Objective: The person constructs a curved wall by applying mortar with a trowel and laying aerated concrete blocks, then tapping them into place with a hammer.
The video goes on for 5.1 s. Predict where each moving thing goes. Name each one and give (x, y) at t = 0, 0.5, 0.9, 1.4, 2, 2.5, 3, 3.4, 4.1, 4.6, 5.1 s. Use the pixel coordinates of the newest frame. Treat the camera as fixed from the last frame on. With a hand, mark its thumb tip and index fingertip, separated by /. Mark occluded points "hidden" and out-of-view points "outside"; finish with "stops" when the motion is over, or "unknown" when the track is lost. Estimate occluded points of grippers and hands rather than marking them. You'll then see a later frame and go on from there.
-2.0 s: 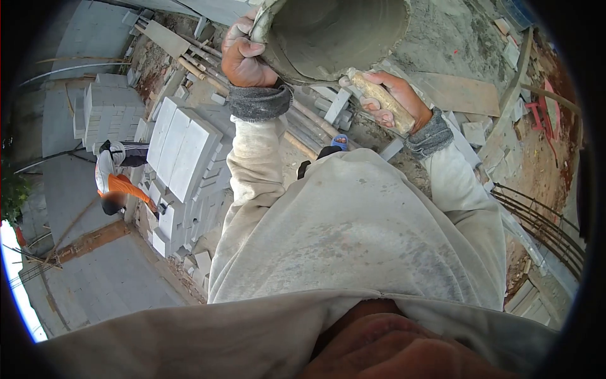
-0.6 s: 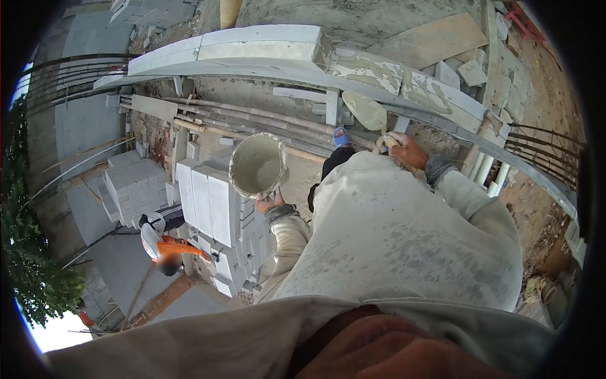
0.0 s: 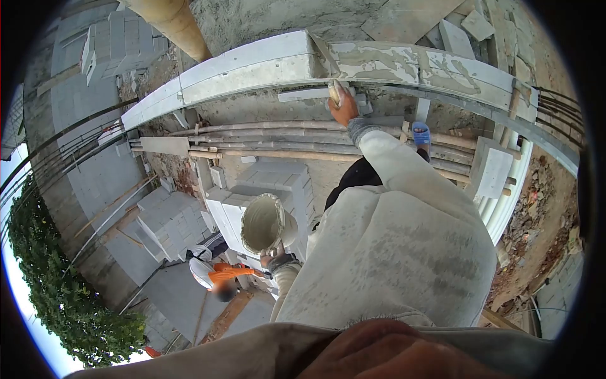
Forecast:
white mortar bucket: (266, 224) (268, 203) (271, 202) (270, 203) (269, 186) (263, 202) (279, 213) (276, 215) (268, 195) (262, 205) (274, 249)
wooden-handled trowel: (330, 76) (324, 70) (342, 74) (350, 108) (305, 99) (238, 125) (300, 64) (241, 128) (270, 159) (427, 137) (294, 192)
left hand: (262, 249)/(263, 245) (261, 232)/(264, 227) (265, 231)/(265, 226) (263, 230)/(266, 225) (261, 213)/(263, 207) (262, 231)/(266, 225) (269, 237)/(272, 232) (272, 240)/(275, 235) (276, 223)/(274, 218) (281, 242)/(272, 236) (285, 282)/(282, 281)
right hand: (330, 99)/(337, 79) (322, 93)/(329, 74) (334, 93)/(341, 83) (347, 123)/(345, 117) (289, 117)/(310, 100) (212, 154)/(235, 131) (300, 57)/(293, 62) (240, 138)/(244, 140) (294, 163)/(285, 175) (435, 147)/(429, 131) (332, 201)/(309, 192)

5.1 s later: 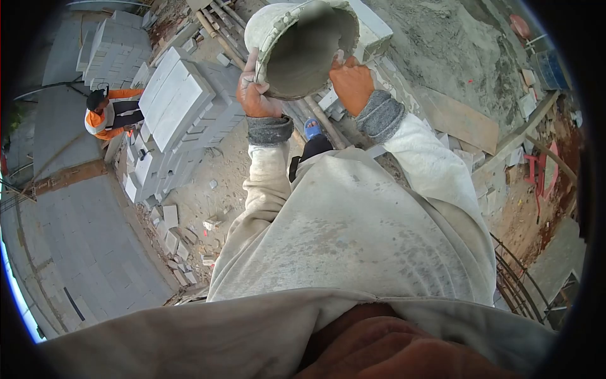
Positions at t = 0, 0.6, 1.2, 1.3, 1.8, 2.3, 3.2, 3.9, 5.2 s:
white mortar bucket: (303, 49) (302, 33) (308, 21) (322, 24) (341, 55) (330, 56) (320, 31) (326, 24) (211, 49)
wooden-handled trowel: (333, 52) (330, 26) (406, 80) (409, 88) (425, 23) (359, 20) (360, 11) (330, 55) (313, 10)
left hand: (262, 82)/(263, 77) (259, 62)/(261, 53) (246, 49)/(251, 32) (253, 50)/(263, 32) (253, 60)/(270, 42) (286, 63)/(293, 51) (263, 59)/(272, 49) (249, 55)/(254, 41) (190, 57)/(193, 63)
right hand: (342, 79)/(337, 62) (342, 73)/(336, 46) (418, 126)/(425, 104) (427, 126)/(430, 106) (475, 40)/(453, 28) (396, 49)/(379, 30) (390, 57)/(384, 38) (355, 61)/(341, 64) (289, 8)/(300, 14)

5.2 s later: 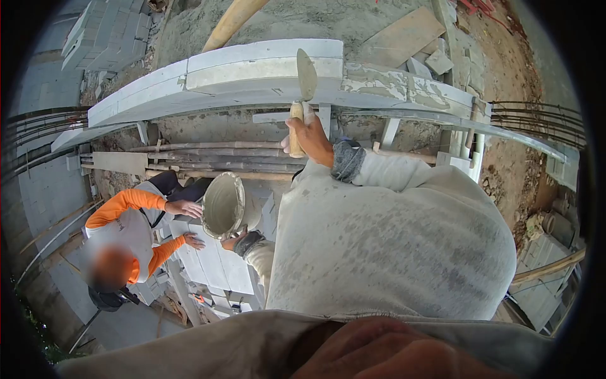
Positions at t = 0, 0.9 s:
white mortar bucket: (227, 206) (207, 193)
wooden-handled trowel: (303, 99) (238, 200)
right hand: (285, 120)/(291, 112) (264, 208)/(253, 200)

